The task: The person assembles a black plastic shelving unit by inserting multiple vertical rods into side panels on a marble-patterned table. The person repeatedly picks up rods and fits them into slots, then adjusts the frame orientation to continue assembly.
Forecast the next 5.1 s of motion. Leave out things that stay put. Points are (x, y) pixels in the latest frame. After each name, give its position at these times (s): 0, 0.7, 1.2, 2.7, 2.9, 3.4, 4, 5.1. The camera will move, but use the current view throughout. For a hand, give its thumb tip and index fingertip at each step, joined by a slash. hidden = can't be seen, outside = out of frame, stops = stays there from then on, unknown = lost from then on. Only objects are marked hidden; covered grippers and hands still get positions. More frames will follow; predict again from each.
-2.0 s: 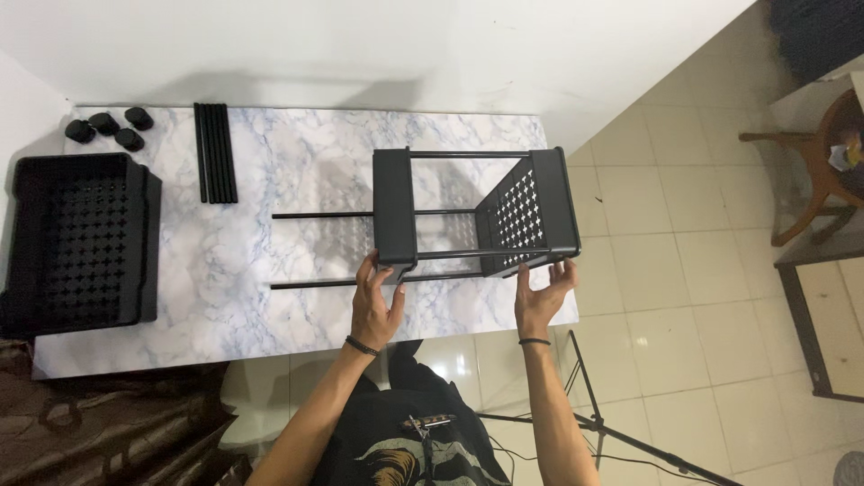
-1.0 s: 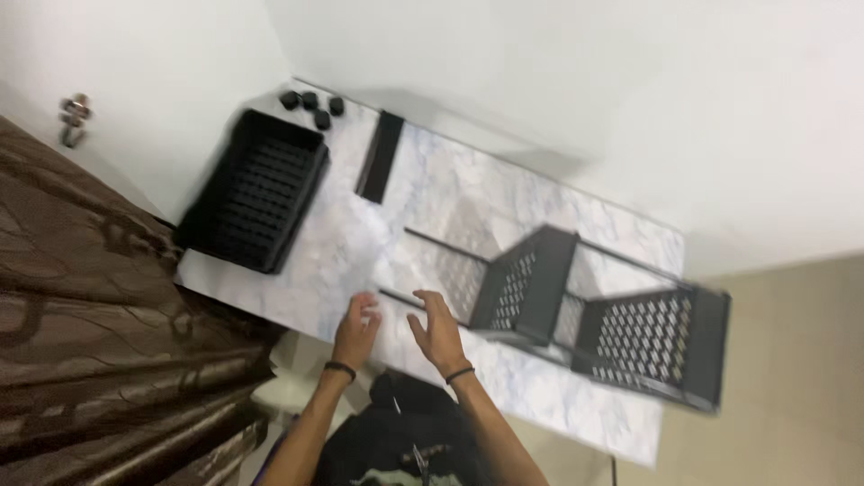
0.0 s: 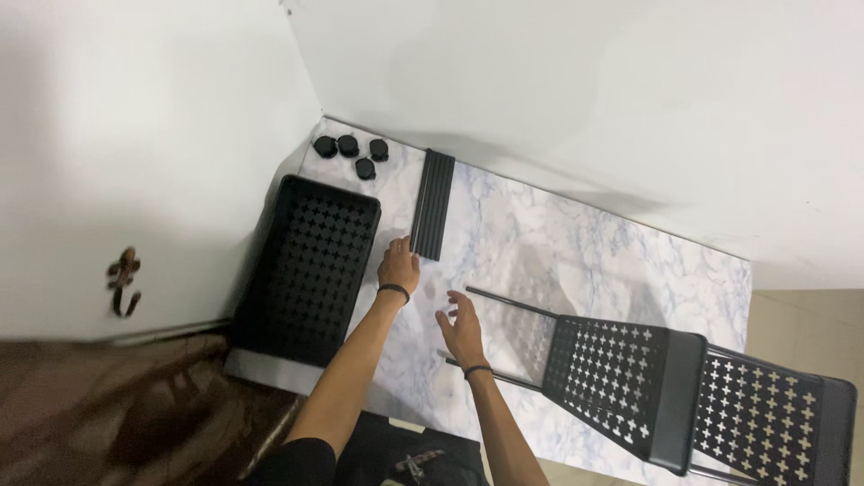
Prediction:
black plastic shelf frame: (675, 398) (675, 398) (675, 398) (670, 415) (670, 413) (668, 410) (662, 406) (666, 403)
black rod: (419, 201) (415, 208) (442, 259) (502, 416) (504, 412) (508, 405) (497, 392) (499, 388)
left hand: (416, 257)/(408, 237) (413, 251)/(406, 232) (417, 317)/(422, 294) (570, 458)/(572, 440) (571, 458)/(580, 442) (571, 449)/(591, 442) (581, 439)/(548, 429) (589, 435)/(555, 428)
right hand: (437, 314)/(449, 293) (442, 315)/(453, 298) (444, 293)/(454, 277) outside/(668, 438) (606, 478)/(661, 431) (605, 476)/(663, 431) (602, 473)/(657, 426) (600, 470)/(661, 425)

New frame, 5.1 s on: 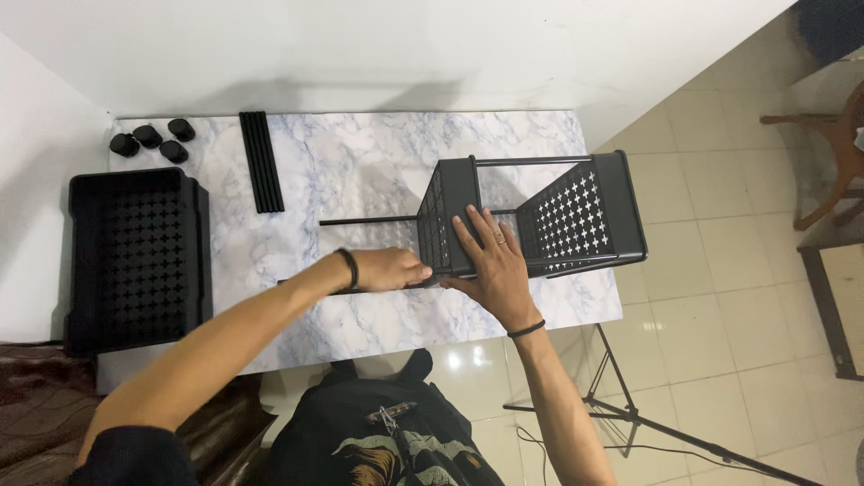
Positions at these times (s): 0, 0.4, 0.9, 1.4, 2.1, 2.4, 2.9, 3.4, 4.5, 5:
left hand: (435, 270)/(411, 283) (431, 273)/(415, 281) (418, 284)/(405, 271) (427, 265)/(400, 280) (415, 283)/(396, 274) (429, 267)/(394, 283) (417, 284)/(410, 266) (423, 282)/(403, 277) (410, 284)/(402, 263) (426, 273)/(395, 287)

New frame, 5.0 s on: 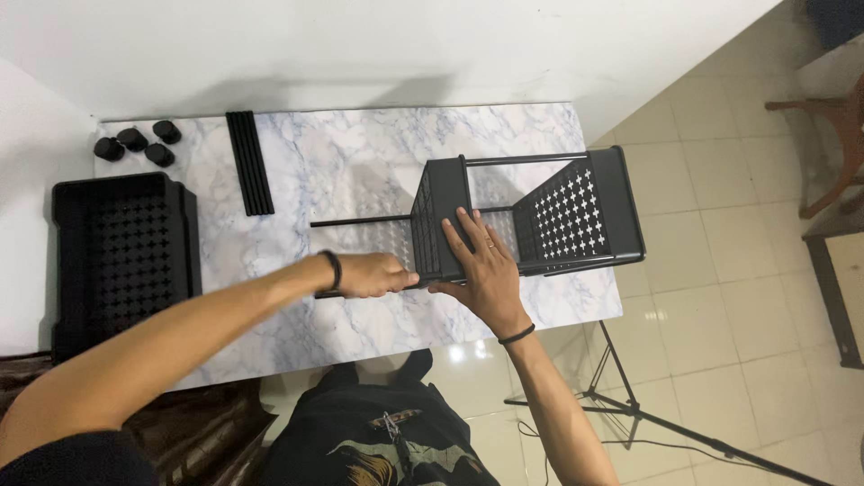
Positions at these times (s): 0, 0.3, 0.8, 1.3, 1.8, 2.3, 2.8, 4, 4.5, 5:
left hand: (419, 277)/(387, 291) (416, 268)/(387, 286) (414, 287)/(401, 270) (428, 277)/(397, 291) (421, 280)/(403, 279) (422, 287)/(398, 279) (429, 273)/(395, 283) (356, 288)/(323, 292) (360, 280)/(326, 295) (419, 280)/(403, 262)

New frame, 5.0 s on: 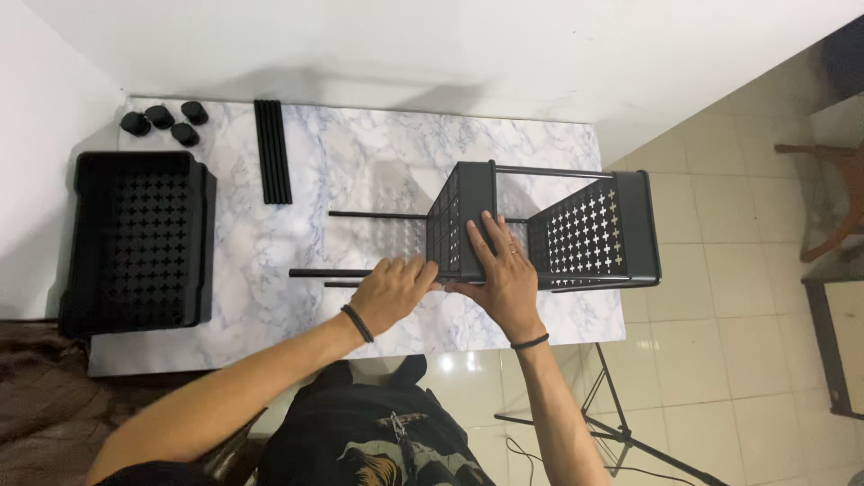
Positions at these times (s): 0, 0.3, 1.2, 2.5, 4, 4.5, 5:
left hand: (438, 283)/(423, 264) (441, 283)/(418, 283) (415, 282)/(424, 261) (429, 282)/(423, 264) (446, 239)/(419, 224) (498, 208)/(441, 167) (495, 213)/(444, 166)
right hand: (446, 292)/(468, 222) (447, 292)/(467, 222) (446, 289)/(469, 220) (445, 288)/(469, 218) (561, 234)/(600, 202) (604, 210)/(646, 185) (607, 208)/(656, 182)

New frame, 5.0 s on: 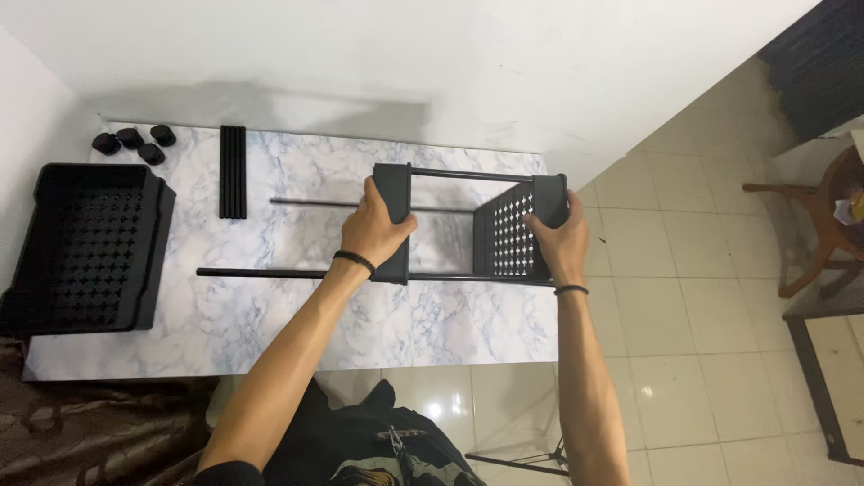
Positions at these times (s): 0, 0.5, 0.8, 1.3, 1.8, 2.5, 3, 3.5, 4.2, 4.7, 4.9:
black plastic shelf frame: (445, 225) (441, 227) (434, 235) (426, 233) (426, 234) (428, 236) (426, 235) (424, 235) (405, 232) stops
black rod: (283, 273) (295, 288) (296, 303) (304, 309) stops
left hand: (414, 220)/(367, 176) (403, 258)/(364, 207) (397, 279)/(355, 233) (374, 301)/(355, 272) (368, 310)/(363, 291) (365, 310)/(365, 299) (381, 316)/(362, 292) (383, 321)/(360, 292) (246, 294)/(251, 286) (217, 256)/(215, 247) (222, 231)/(215, 221)
right hand: (525, 216)/(570, 191) (515, 261)/(556, 247) (505, 280)/(538, 270) (488, 296)/(516, 284) (486, 304)/(513, 288) (483, 308)/(508, 293) (490, 310)/(513, 300) (489, 317)/(515, 299) (342, 274)/(346, 255) (252, 260)/(257, 238) (241, 248)/(244, 222)

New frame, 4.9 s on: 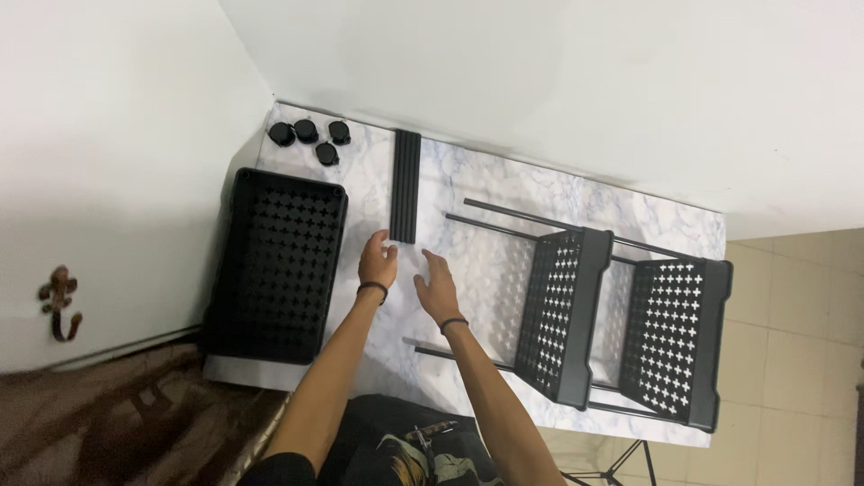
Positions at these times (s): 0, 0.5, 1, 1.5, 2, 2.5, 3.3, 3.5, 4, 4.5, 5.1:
black rod: (394, 185) (398, 184) (396, 188) (381, 213) (401, 303) (445, 385) (461, 409) (463, 400) (466, 386) (453, 372) (463, 379)
left hand: (394, 246)/(387, 231) (396, 240)/(392, 230) (395, 239)/(387, 228) (384, 259)/(378, 249) (405, 322)/(411, 314) (479, 394)/(478, 375) (506, 400)/(505, 388) (507, 398)/(506, 386) (510, 397)/(516, 384) (516, 376)/(494, 383) (504, 394)/(496, 379)
right hand: (417, 278)/(425, 251) (407, 260)/(412, 231) (412, 260)/(418, 232) (416, 272)/(422, 248) (403, 329)/(398, 296) (452, 380)/(447, 368) (525, 413)/(555, 363) (522, 411)/(555, 358) (523, 404)/(556, 359) stops

